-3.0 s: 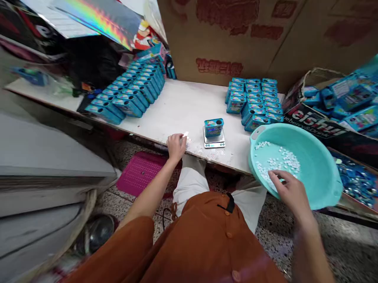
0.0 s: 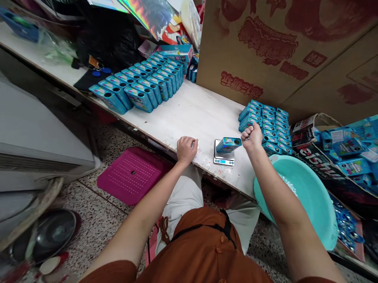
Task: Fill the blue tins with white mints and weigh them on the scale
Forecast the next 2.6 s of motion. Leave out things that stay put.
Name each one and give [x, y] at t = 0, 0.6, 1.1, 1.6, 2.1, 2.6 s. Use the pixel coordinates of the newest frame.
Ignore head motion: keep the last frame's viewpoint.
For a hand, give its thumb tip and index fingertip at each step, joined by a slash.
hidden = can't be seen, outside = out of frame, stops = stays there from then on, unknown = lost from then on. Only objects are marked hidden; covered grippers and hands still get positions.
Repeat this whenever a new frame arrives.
handful of white mints: [248, 135] [265, 148] [282, 160] [294, 172] [249, 135] hidden
left hand: [197, 141]/[197, 143] [197, 141]/[197, 143] [199, 141]/[198, 142] [209, 143]/[208, 141] [204, 154]/[203, 152] [204, 155]/[203, 152]
right hand: [254, 121]/[253, 131] [256, 123]/[255, 131] [287, 146]/[289, 158] [303, 160]/[302, 171] [258, 123]/[254, 130] [255, 122]/[254, 129]

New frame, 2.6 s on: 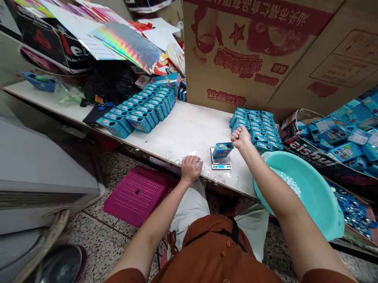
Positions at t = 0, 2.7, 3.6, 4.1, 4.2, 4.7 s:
blue mint tin: [239, 129] [239, 129] [239, 131] [223, 150] stops
left hand: [202, 162]/[201, 160] [170, 132]/[173, 125] [238, 135]/[242, 128] [223, 152]/[226, 144] [223, 153]/[226, 143] [198, 157]/[194, 148]

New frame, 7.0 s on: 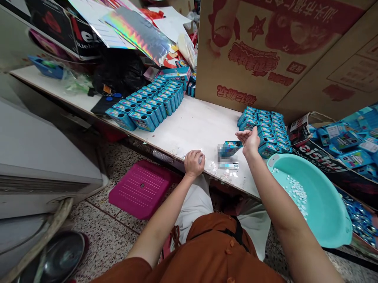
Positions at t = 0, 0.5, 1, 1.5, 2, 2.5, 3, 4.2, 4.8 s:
handful of white mints: hidden hidden hidden hidden hidden [297, 197] [280, 160] [246, 134] hidden
left hand: [204, 156]/[204, 156] [204, 157]/[204, 156] [203, 156]/[203, 156] [203, 156]/[203, 156] [203, 156]/[203, 156] [244, 190]/[242, 189] [208, 151]/[207, 147] [207, 149]/[206, 150] [207, 149]/[206, 151]
right hand: [255, 127]/[244, 133] [296, 153]/[285, 159] [269, 189]/[270, 182] [271, 197]/[267, 196] [269, 193]/[272, 202] [290, 186]/[291, 196] [282, 146]/[283, 154] [251, 125]/[249, 130] [257, 127]/[258, 132]

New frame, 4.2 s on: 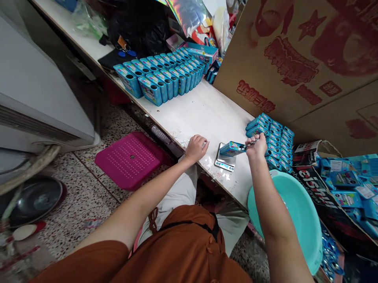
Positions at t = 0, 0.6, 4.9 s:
left hand: [208, 143]/[207, 143] [208, 143]/[207, 144] [255, 136]/[268, 121]
right hand: [261, 133]/[258, 138] [267, 138]/[266, 143] [280, 226]/[269, 223]

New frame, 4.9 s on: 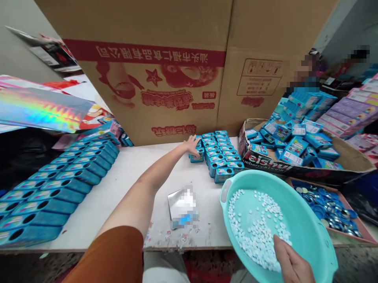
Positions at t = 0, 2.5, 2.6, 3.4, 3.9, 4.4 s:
blue mint tin: [197, 156] [193, 160] [195, 164] [197, 173] [196, 172] [178, 198]
small group of blue mint tins: [196, 145] [194, 148] [195, 150] [196, 158] stops
left hand: [199, 158]/[200, 138] [196, 157]/[199, 141] [196, 162]/[201, 145] [196, 183]/[200, 169] [194, 176]/[196, 174] [180, 202]/[180, 198]
right hand: [272, 244]/[268, 242] [274, 233]/[275, 254] [274, 235]/[274, 255] [277, 245]/[274, 257] [280, 249]/[282, 268] [276, 246]/[276, 261]

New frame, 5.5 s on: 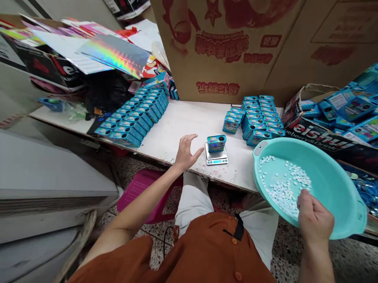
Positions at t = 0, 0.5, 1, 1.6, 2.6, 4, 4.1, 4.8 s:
left hand: [202, 148]/[197, 136] [193, 154]/[190, 147] [194, 154]/[192, 148] [194, 159]/[194, 156] stops

